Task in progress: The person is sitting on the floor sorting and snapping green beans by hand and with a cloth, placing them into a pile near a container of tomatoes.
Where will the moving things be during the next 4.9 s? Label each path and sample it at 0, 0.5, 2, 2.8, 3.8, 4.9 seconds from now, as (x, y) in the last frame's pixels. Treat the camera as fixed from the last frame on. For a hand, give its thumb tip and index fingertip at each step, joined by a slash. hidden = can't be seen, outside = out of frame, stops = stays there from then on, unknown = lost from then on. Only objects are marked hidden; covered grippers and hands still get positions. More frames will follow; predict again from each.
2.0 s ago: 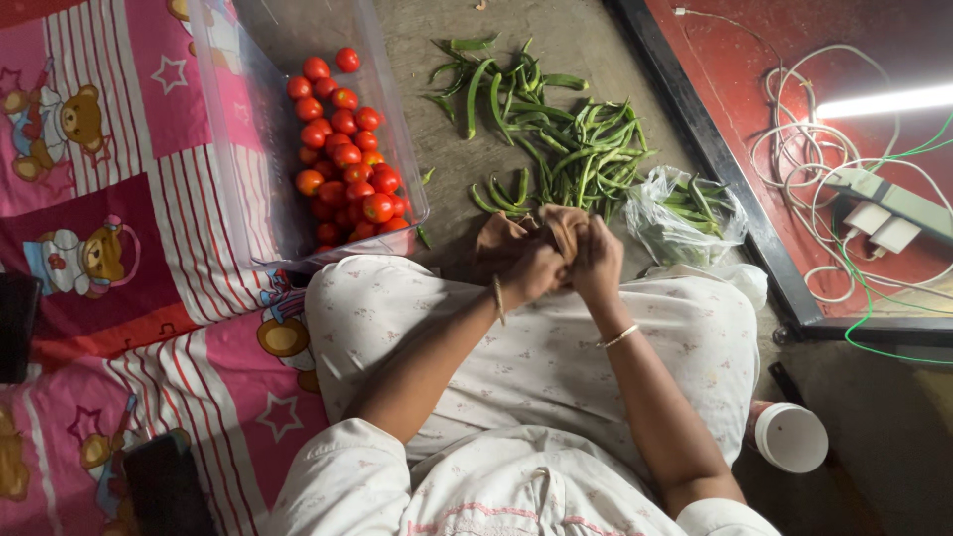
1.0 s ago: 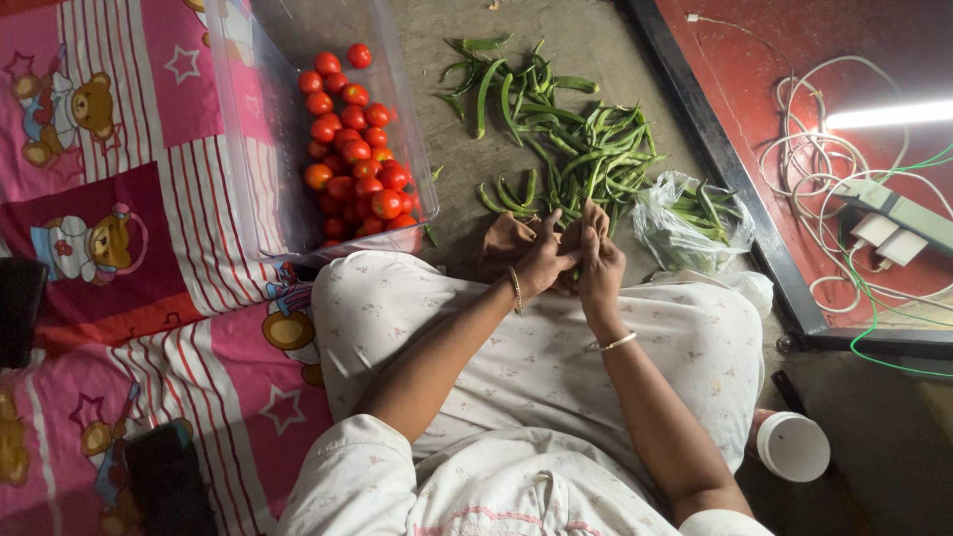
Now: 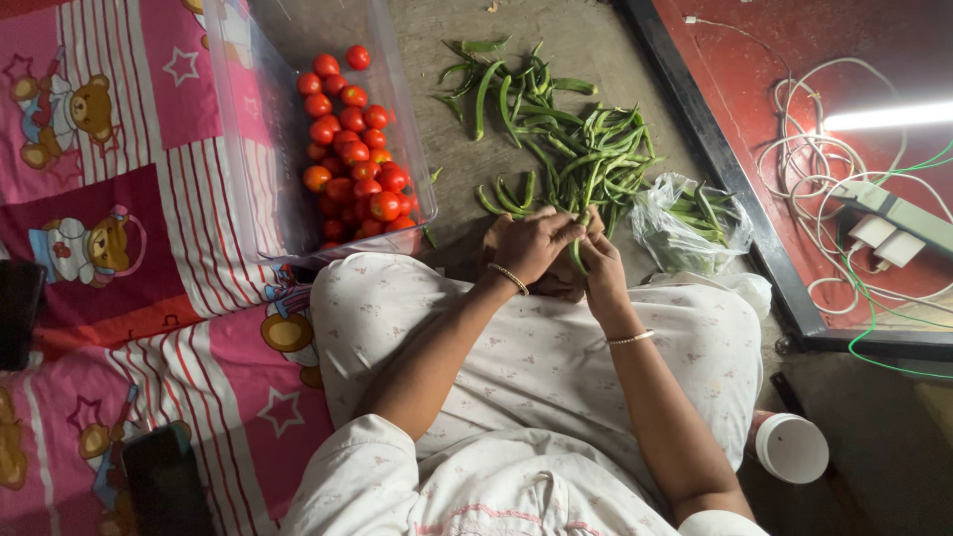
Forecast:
brown cloth: (560, 268) (564, 268) (577, 244) (519, 256) (560, 256) (526, 238)
green okra pod: (576, 250) (583, 262) (551, 213) (655, 177) hidden hidden
left hand: (580, 232)/(575, 220) (583, 242)/(597, 222) (544, 192)/(552, 190) (663, 180)/(661, 169) (545, 194)/(531, 185) (570, 248)/(567, 248)
right hand: (584, 233)/(572, 230) (590, 233)/(576, 250) (605, 222)/(590, 209) (530, 260)/(524, 253) (585, 256)/(583, 235) (582, 240)/(581, 244)

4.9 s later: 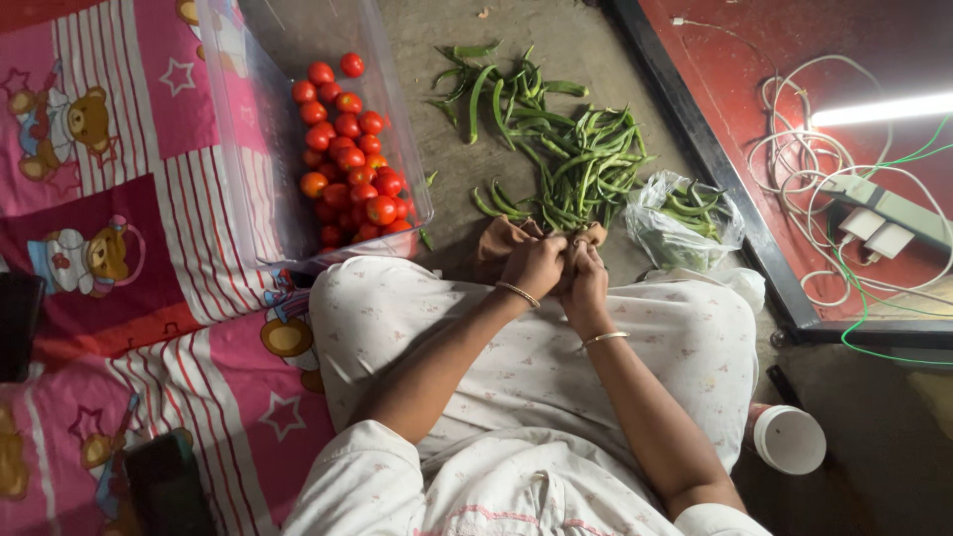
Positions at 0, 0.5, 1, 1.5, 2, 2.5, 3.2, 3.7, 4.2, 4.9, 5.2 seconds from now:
brown cloth: (521, 241) (556, 260) (556, 250) (534, 259) (552, 259) (551, 254) (552, 252) (562, 247) (548, 241) (564, 219) (530, 244)
green okra pod: hidden hidden hidden (536, 203) (565, 241) hidden hidden (558, 215) hidden hidden hidden
left hand: (565, 250)/(562, 251) (570, 236)/(565, 222) (561, 224)/(555, 214) (534, 187)/(542, 180) (556, 212)/(556, 198) (559, 216)/(575, 206) (558, 223)/(566, 214) (570, 233)/(571, 222) (537, 218)/(550, 217) (531, 198)/(551, 199) (503, 188)/(538, 175)
right hand: (577, 242)/(576, 246) (581, 223)/(570, 239) (573, 231)/(574, 231) (553, 256)/(551, 254) (578, 225)/(568, 212) (585, 231)/(579, 211) (579, 226)/(574, 224) (587, 228)/(582, 227) (547, 242)/(553, 221) (568, 219)/(572, 211) (522, 247)/(525, 260)

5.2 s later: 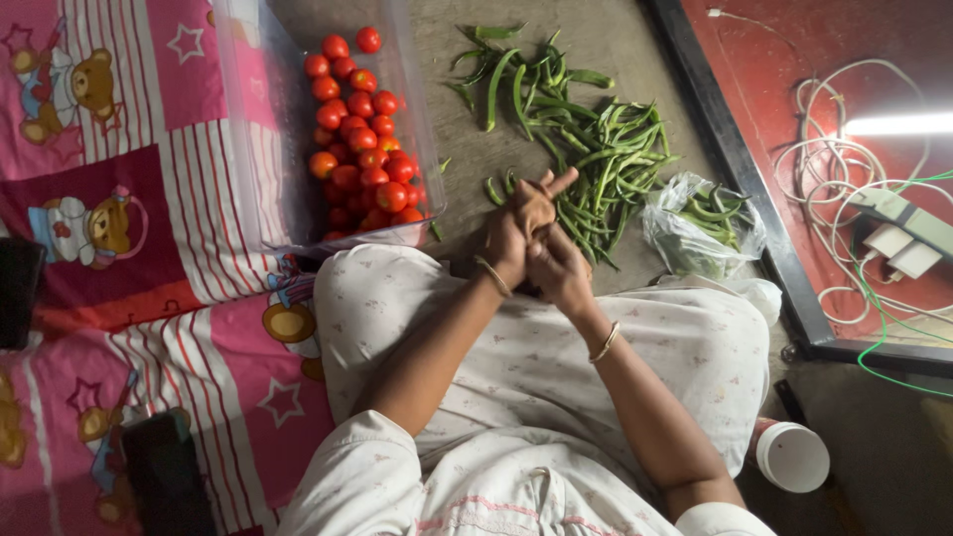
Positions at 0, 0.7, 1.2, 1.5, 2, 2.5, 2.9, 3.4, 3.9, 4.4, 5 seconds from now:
brown cloth: (539, 238) (544, 240) (545, 229) (537, 240) (551, 271) (576, 241) (539, 257) (555, 242) (558, 255) (548, 245) (510, 247)
green okra pod: hidden hidden hidden hidden hidden (547, 220) (521, 205) hidden hidden hidden (639, 181)
left hand: (516, 180)/(551, 169) (522, 188)/(553, 196) (542, 186)/(559, 171) (523, 177)/(559, 179) (574, 208)/(585, 170) (541, 187)/(567, 178) (515, 162)/(547, 158) (548, 177)/(565, 159) (586, 213)/(607, 183) (543, 184)/(546, 179) (628, 192)/(648, 175)
right hand: (531, 241)/(533, 254) (541, 238)/(535, 226) (553, 231)/(545, 219) (535, 260)/(536, 271) (564, 239)/(554, 218) (617, 215)/(611, 195) (559, 271)/(542, 265) (575, 238)/(560, 223) (584, 219)/(576, 205) (546, 238)/(543, 218) (550, 255)/(553, 252)

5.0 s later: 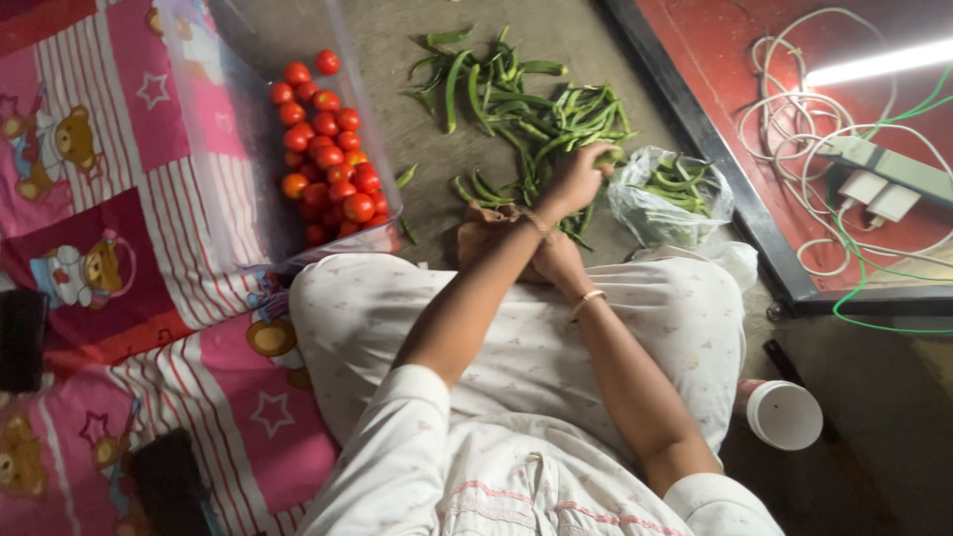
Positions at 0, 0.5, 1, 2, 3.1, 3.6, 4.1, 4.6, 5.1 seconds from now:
brown cloth: (488, 238) (488, 231) (524, 248) (513, 226) (527, 220) (512, 225) (511, 243) (508, 236) (516, 233)
short green okra pod: (405, 177) (405, 177) hidden hidden (530, 213) (525, 212) (519, 212) (504, 195) (489, 179)
left hand: (598, 170)/(616, 151) (601, 164)/(611, 151) (411, 176)/(406, 165) (522, 198)/(526, 191) (520, 181)/(531, 186) (504, 178)/(513, 186) (515, 182)/(528, 186) (502, 172)/(516, 181) (523, 178)/(536, 175)
right hand: (529, 242)/(533, 238) (532, 235)/(537, 229) (575, 222)/(565, 223) (557, 198)/(517, 198) (562, 190)/(538, 187) (527, 207)/(510, 220) (541, 202)/(513, 198) (514, 209)/(506, 192) (536, 185)/(517, 167)

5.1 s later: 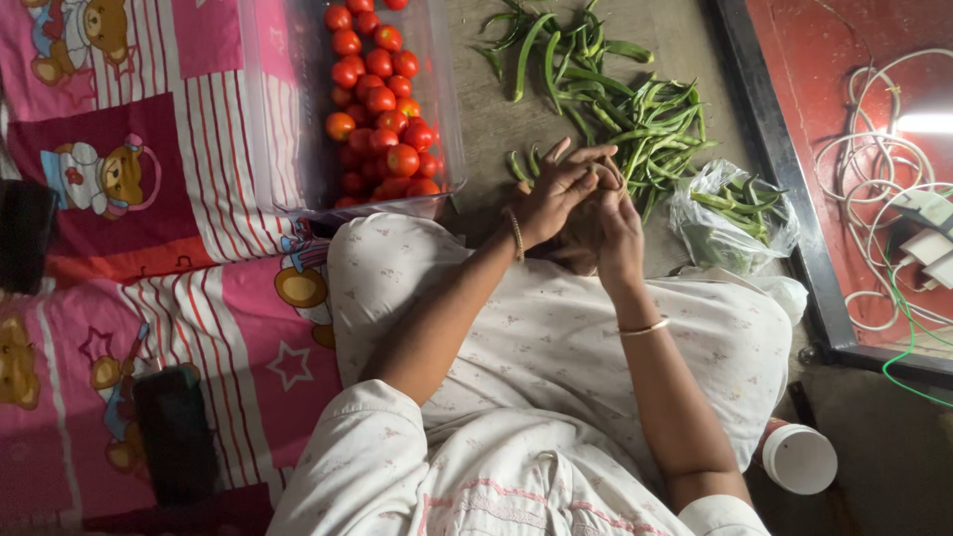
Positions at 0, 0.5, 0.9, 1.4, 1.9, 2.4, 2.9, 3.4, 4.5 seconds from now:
brown cloth: (578, 231) (535, 234) (575, 247) (530, 232) (567, 202) (592, 237) (573, 243) (564, 239) (615, 225)
short green okra pod: (557, 170) (545, 151) (594, 224) (534, 154) (574, 188) (617, 224) (594, 205) (555, 188) (620, 211)
left hand: (598, 176)/(611, 176) (529, 112)/(552, 118) (602, 187)/(621, 178) (522, 117)/(538, 118) (570, 167)/(573, 160) (618, 182)/(631, 197) (596, 184)/(598, 183) (551, 149)/(563, 168) (604, 217)/(596, 222)
right hand: (611, 186)/(592, 163) (572, 236)/(566, 229) (616, 203)/(593, 186) (552, 255)/(559, 240) (570, 212)/(589, 175) (648, 197)/(624, 199) (607, 212)/(585, 208) (599, 221)/(584, 224) (691, 192)/(657, 182)

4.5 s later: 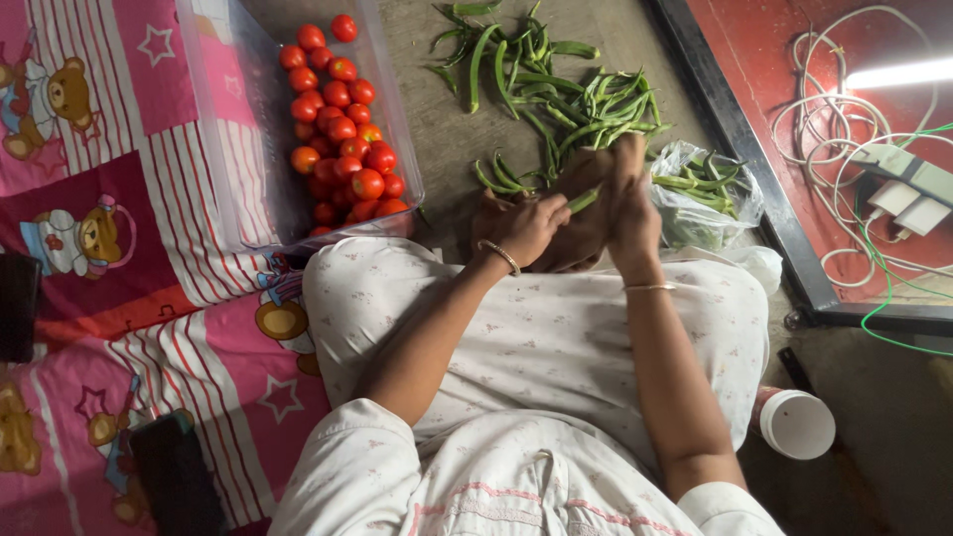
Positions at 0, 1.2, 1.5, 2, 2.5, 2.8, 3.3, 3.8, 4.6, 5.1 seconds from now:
brown cloth: (581, 216) (540, 210) (578, 236) (552, 241) (539, 245) (539, 234) (539, 246) (548, 242) (549, 238) (550, 230)
short green okra pod: (582, 201) (582, 217) (590, 207) (564, 198) (553, 193) (543, 182) (551, 194) (562, 178) (569, 191) hidden
left hand: (567, 210)/(561, 215) (581, 226)/(566, 227) (579, 218)/(563, 217) (566, 206)/(563, 184) (553, 178)/(564, 170) (543, 168)/(547, 164) (556, 196)/(564, 194) (565, 196)/(571, 174) (575, 197)/(572, 193) (556, 198)/(557, 192)
right hand: (648, 174)/(615, 169) (607, 190)/(582, 180) (650, 175)/(627, 169) (590, 188)/(565, 186) (567, 211)/(548, 221) (548, 208)/(546, 209) (564, 216)/(552, 214) (567, 201)/(554, 198) (560, 222)/(558, 209) (663, 176)/(666, 176)

